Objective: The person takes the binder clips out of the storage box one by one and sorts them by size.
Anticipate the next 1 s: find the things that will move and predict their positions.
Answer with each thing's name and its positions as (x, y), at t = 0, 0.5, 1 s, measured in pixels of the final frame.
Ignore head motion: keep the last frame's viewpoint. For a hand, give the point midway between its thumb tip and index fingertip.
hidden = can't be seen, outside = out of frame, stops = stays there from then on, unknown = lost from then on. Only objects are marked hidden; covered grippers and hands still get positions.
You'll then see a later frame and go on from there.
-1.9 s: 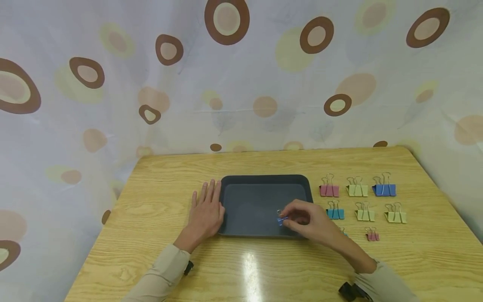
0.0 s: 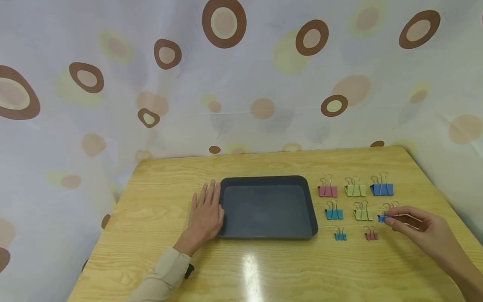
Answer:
small blue binder clip: (382, 218) (395, 227) (399, 235)
right hand: (386, 216) (397, 223) (402, 229)

